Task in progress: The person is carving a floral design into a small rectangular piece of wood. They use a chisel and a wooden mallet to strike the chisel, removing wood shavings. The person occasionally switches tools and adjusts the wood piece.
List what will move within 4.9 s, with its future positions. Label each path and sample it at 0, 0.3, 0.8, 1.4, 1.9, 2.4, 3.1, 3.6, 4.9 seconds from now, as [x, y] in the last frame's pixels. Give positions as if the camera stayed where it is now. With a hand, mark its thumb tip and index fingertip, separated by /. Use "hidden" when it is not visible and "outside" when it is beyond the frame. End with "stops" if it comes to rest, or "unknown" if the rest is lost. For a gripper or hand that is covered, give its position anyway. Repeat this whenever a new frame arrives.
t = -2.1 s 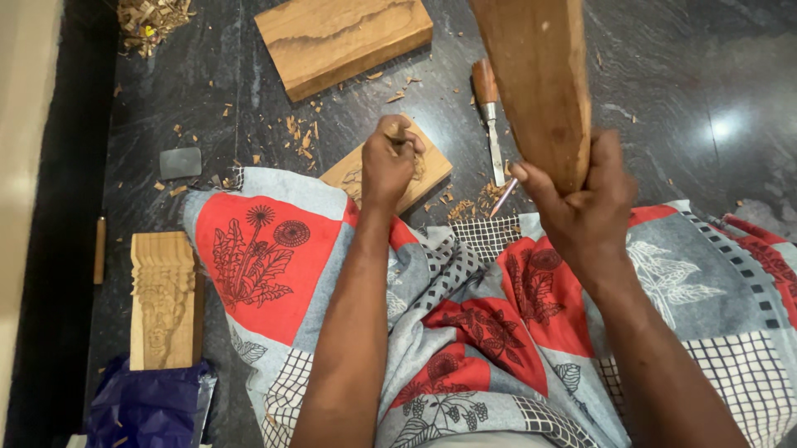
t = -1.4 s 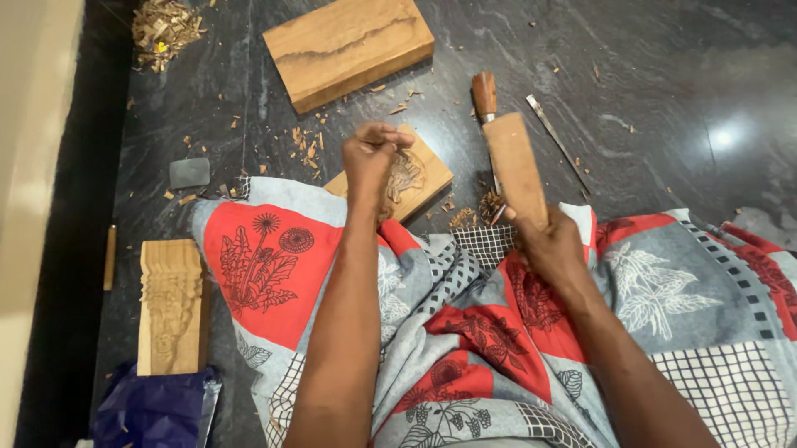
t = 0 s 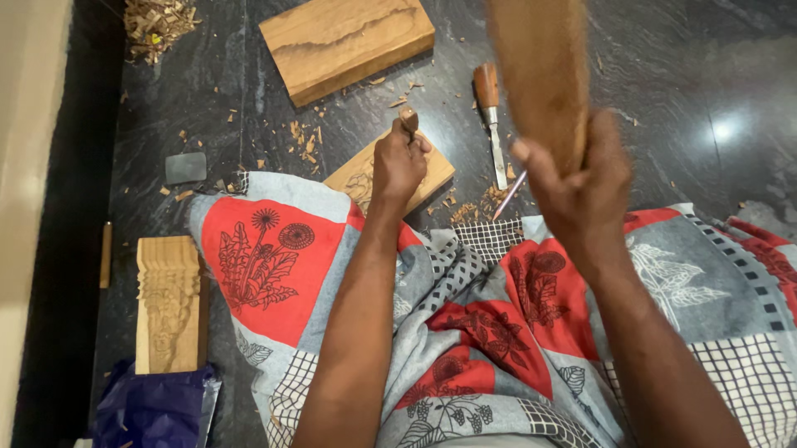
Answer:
wooden club mallet: [543, 77] [453, 105] [532, 144] [525, 148] [430, 103] [531, 163] [515, 175] [456, 97] [543, 84]
small carving chisel with brown handle: [410, 132] [407, 130] [390, 128] [397, 131] [400, 152] [366, 142] [396, 135] [410, 136] [401, 127]
left hand: [411, 141]/[416, 134] [412, 140]/[418, 132] [400, 130]/[398, 122] [409, 134]/[405, 129] [412, 149]/[409, 149] [379, 142]/[368, 129] [402, 139]/[403, 127] [414, 144]/[417, 133] [408, 138]/[408, 129]
right hand: [519, 140]/[564, 122] [466, 155]/[506, 126] [524, 196]/[535, 199] [520, 200]/[535, 203] [454, 184]/[499, 144] [522, 204]/[530, 212] [510, 205]/[510, 216] [471, 166]/[501, 135] [526, 155]/[567, 150]

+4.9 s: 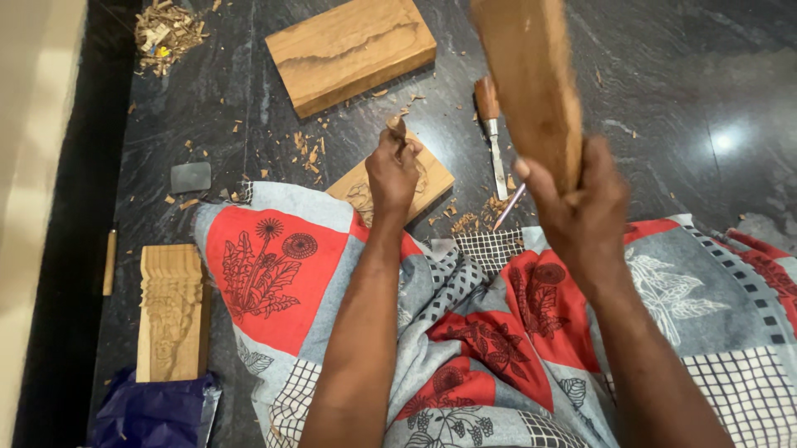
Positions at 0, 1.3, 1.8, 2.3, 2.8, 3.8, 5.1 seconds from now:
wooden club mallet: [536, 93] [482, 208] [483, 211] [492, 150] [577, 124] [519, 141] [510, 156]
small carving chisel with brown handle: [398, 136] [383, 128] [394, 136] [405, 154] [392, 146] [387, 140] [365, 139]
left hand: [406, 146]/[406, 137] [392, 132]/[387, 115] [401, 139]/[401, 132] [413, 148]/[414, 142] [401, 142]/[404, 140] [393, 139]/[391, 133] [376, 137]/[367, 128]
right hand: [520, 162]/[560, 157] [479, 232]/[483, 239] [478, 234]/[485, 244] [486, 212]/[523, 207] [529, 202]/[560, 193] [509, 202]/[551, 194] [505, 212]/[541, 201]

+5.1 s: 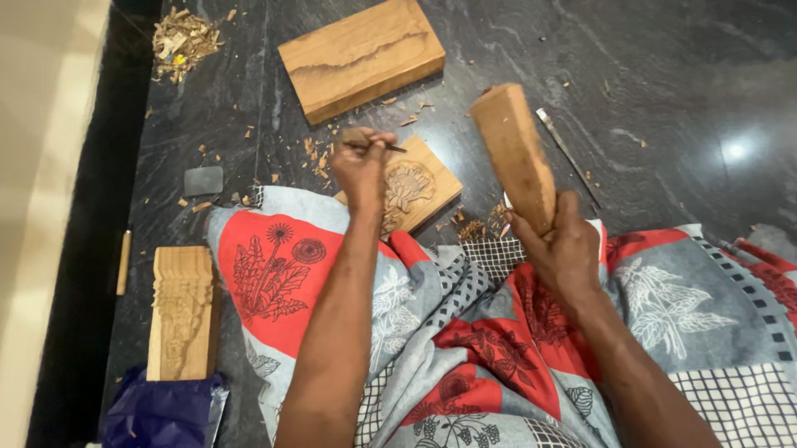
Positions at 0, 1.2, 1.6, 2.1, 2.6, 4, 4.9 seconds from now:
wooden club mallet: [517, 162] [506, 161] [530, 96] [515, 124] [512, 119] [488, 134] [468, 147]
small carving chisel with brown handle: [372, 144] [397, 144] [401, 143] [381, 138] [395, 143] [397, 138] [405, 153]
left hand: [384, 143]/[375, 133] [402, 144]/[400, 124] [405, 148]/[409, 129] [390, 141]/[385, 120] [395, 148]/[398, 117] [410, 142]/[408, 137] [410, 144]/[406, 140]
right hand: [511, 217]/[548, 207] [505, 219]/[543, 209] [506, 175]/[559, 161] [506, 189]/[551, 181] [504, 189]/[549, 172] [488, 196]/[529, 182] [478, 198]/[513, 180]

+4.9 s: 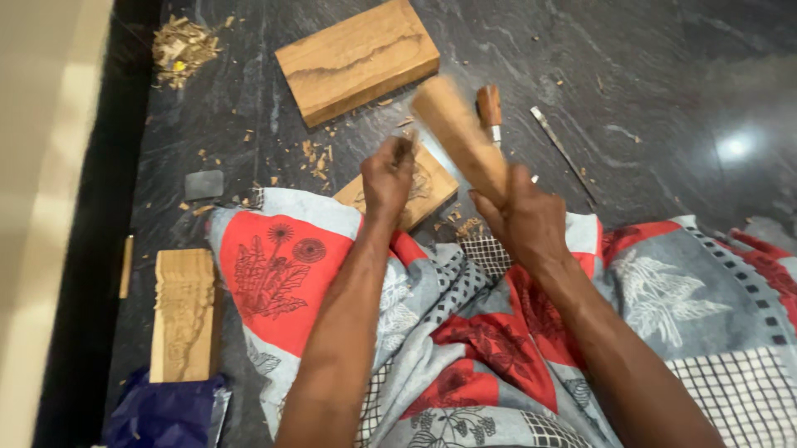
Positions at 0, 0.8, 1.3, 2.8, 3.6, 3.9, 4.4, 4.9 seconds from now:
wooden club mallet: [463, 143] [474, 135] [446, 156] [487, 90] [489, 101] [481, 75] [442, 93] [503, 149]
small carving chisel with brown handle: [402, 151] [396, 137] [404, 157] [392, 151] [382, 143] stops
left hand: [407, 142]/[403, 138] [408, 139]/[402, 144] [419, 155]/[417, 150] [399, 153]/[403, 142] [389, 147]/[385, 134] [394, 148]/[396, 137] [387, 140]/[383, 131] [392, 140]/[385, 129]
right hand: [475, 194]/[509, 175] [478, 195]/[517, 181] [469, 200]/[500, 182] [483, 172]/[531, 150] [487, 174]/[531, 154] [470, 143]/[518, 124] [457, 163]/[494, 129] [500, 205]/[537, 200]

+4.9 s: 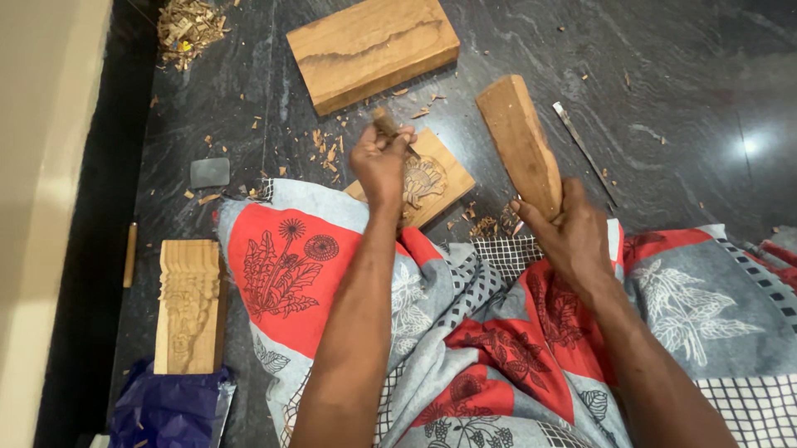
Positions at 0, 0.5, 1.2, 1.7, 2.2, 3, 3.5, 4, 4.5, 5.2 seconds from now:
wooden club mallet: [522, 149] [514, 148] [533, 99] [522, 124] [517, 122] [517, 182] [520, 177] [518, 79] [524, 202] [508, 213]
small carving chisel with brown handle: [396, 134] [402, 131] [425, 147] [396, 138] [404, 138] [376, 137] [394, 141] [402, 134] [338, 124] [401, 141]
left hand: [405, 135]/[398, 123] [412, 136]/[409, 120] [428, 144]/[431, 137] [407, 134]/[401, 130] [414, 135]/[415, 134] [386, 132]/[374, 117] [399, 146]/[394, 121] [405, 144]/[411, 117] [347, 116]/[332, 113] [406, 141]/[408, 137]
right hand: [517, 207]/[554, 204] [514, 209]/[553, 200] [518, 179]/[573, 159] [519, 193]/[561, 181] [517, 194]/[562, 179] [512, 226]/[530, 227] [515, 224]/[526, 217] [501, 166]/[553, 149] [509, 236]/[518, 249] [500, 241]/[530, 205]

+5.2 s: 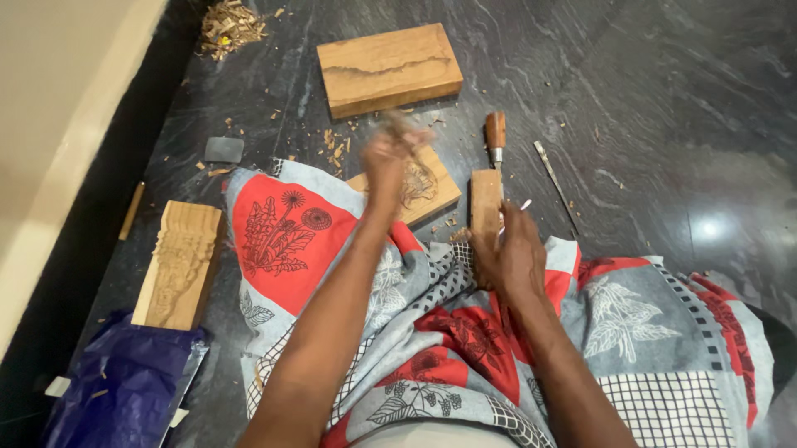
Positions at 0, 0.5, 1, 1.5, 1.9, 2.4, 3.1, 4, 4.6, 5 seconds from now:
small carving chisel with brown handle: [406, 138] [553, 204] [555, 200] [546, 208] [539, 206] [521, 199] [507, 194] [501, 192] [503, 199] [503, 199]
left hand: [410, 138]/[413, 136] [445, 203]/[403, 142] [410, 233]/[382, 162] [411, 230]/[383, 159] [405, 196]/[377, 160] [375, 125]/[363, 119] [375, 116]/[365, 111] [377, 113]/[365, 106] [552, 332]/[565, 323] [592, 395]/[603, 388]
right hand: [475, 231]/[503, 204] [536, 217]/[526, 220] [540, 214]/[530, 221] [534, 214]/[523, 220] [529, 213]/[518, 218] [509, 207]/[501, 210] [499, 205]/[490, 208] [496, 206]/[486, 207] [498, 212]/[489, 218] [496, 213]/[488, 217]

